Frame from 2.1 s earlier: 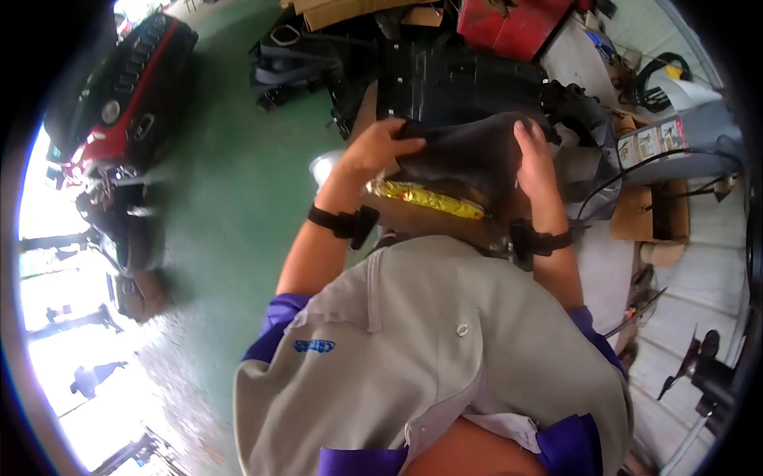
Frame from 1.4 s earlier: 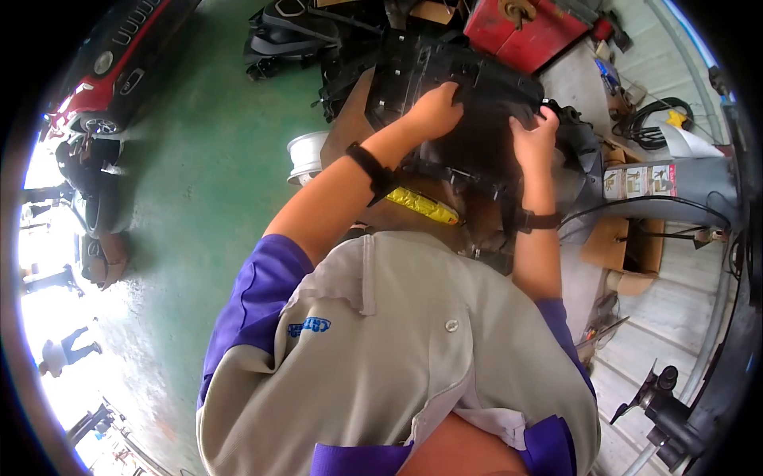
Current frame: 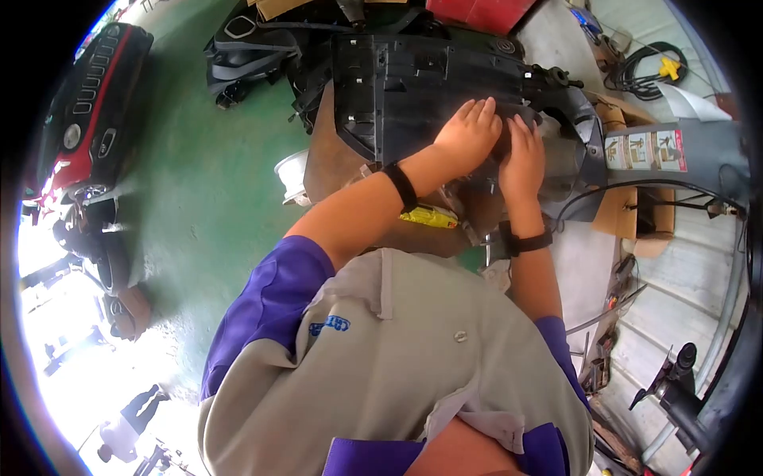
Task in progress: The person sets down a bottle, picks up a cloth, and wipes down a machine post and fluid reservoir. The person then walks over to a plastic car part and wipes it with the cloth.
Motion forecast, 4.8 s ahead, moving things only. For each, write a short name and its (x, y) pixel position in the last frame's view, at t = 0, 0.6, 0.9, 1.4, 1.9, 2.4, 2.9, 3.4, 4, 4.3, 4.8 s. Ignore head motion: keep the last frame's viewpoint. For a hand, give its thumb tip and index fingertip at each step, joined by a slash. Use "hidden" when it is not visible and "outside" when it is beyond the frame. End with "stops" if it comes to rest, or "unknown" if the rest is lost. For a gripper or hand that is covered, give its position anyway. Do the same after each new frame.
dark grey cloth: (502, 133) (397, 95) (419, 113) (483, 150) (452, 174) (439, 148) (445, 192) (454, 194) (492, 195) (478, 198) (475, 196)
left hand: (487, 136)/(495, 116) (394, 110)/(389, 87) (409, 149)/(410, 126) (449, 169)/(461, 155) (414, 194)/(429, 182) (409, 170)/(419, 152) (427, 194)/(441, 177) (449, 189)/(447, 171) (474, 190)/(475, 172) (481, 174)/(494, 166) (482, 162)/(520, 147)
right hand: (515, 145)/(511, 121) (413, 95)/(397, 79) (442, 135)/(422, 112) (475, 172)/(473, 154) (445, 204)/(443, 185) (430, 169)/(429, 159) (447, 201)/(450, 185) (468, 190)/(463, 181) (489, 204)/(507, 187) (480, 212)/(487, 189) (484, 206)/(486, 184)

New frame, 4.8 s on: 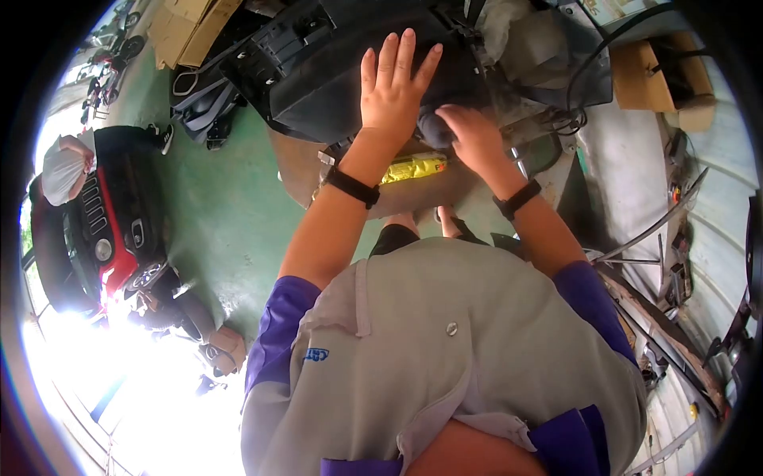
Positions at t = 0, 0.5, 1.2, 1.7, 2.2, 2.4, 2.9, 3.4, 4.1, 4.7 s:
dark grey cloth: (436, 129) (454, 83) (336, 62) (373, 40) (367, 41) (358, 38) (313, 72) (324, 64) (307, 79) (299, 64)
left hand: (417, 89)/(441, 48) (402, 82)/(410, 38) (352, 100)/(340, 79) (338, 106)/(334, 77) (336, 101)/(330, 78) (342, 95)/(325, 71) (332, 81)/(286, 66) (359, 84)/(313, 61) (309, 116)/(297, 89) (315, 82)/(291, 61)
right hand: (457, 134)/(441, 109) (457, 100)/(463, 59) (363, 84)/(347, 46) (407, 57)/(382, 18) (407, 54)/(359, 31) (387, 52)/(345, 10) (357, 63)/(299, 48) (371, 57)/(332, 46) (347, 92)/(310, 64) (333, 62)/(312, 43)

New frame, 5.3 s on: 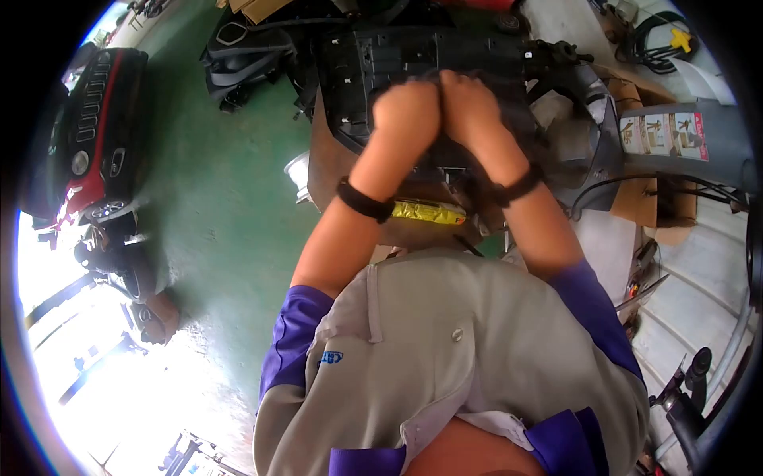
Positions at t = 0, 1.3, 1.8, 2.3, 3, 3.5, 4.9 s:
dark grey cloth: (432, 86) (493, 68) (419, 72) (401, 71) (425, 74) (414, 73) (377, 107)
left hand: (424, 103)/(425, 99) (481, 129)/(477, 104) (459, 130)/(433, 96) (459, 131)/(432, 94) (457, 134)/(429, 97) (461, 135)/(434, 98) (378, 136)/(372, 115)
right hand: (448, 98)/(448, 85) (503, 74)/(499, 43) (434, 71)/(412, 70) (418, 68)/(403, 68) (435, 70)/(422, 69) (429, 71)/(415, 70) (386, 128)/(373, 98)

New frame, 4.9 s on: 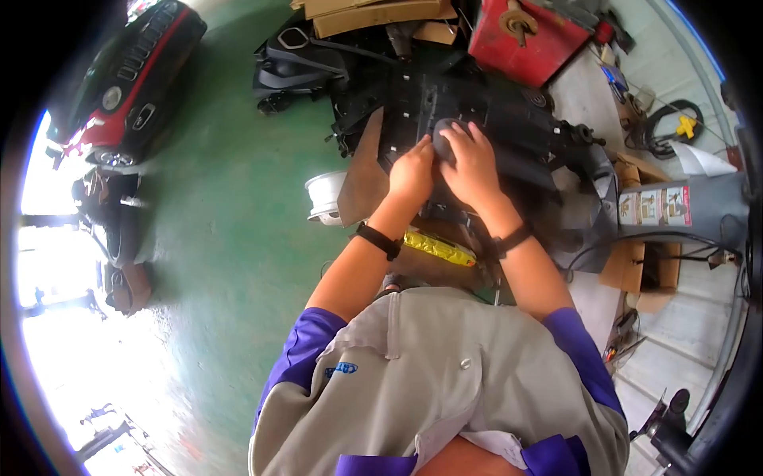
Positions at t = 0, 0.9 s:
right hand: (445, 159)/(445, 131) (475, 170)/(462, 144)

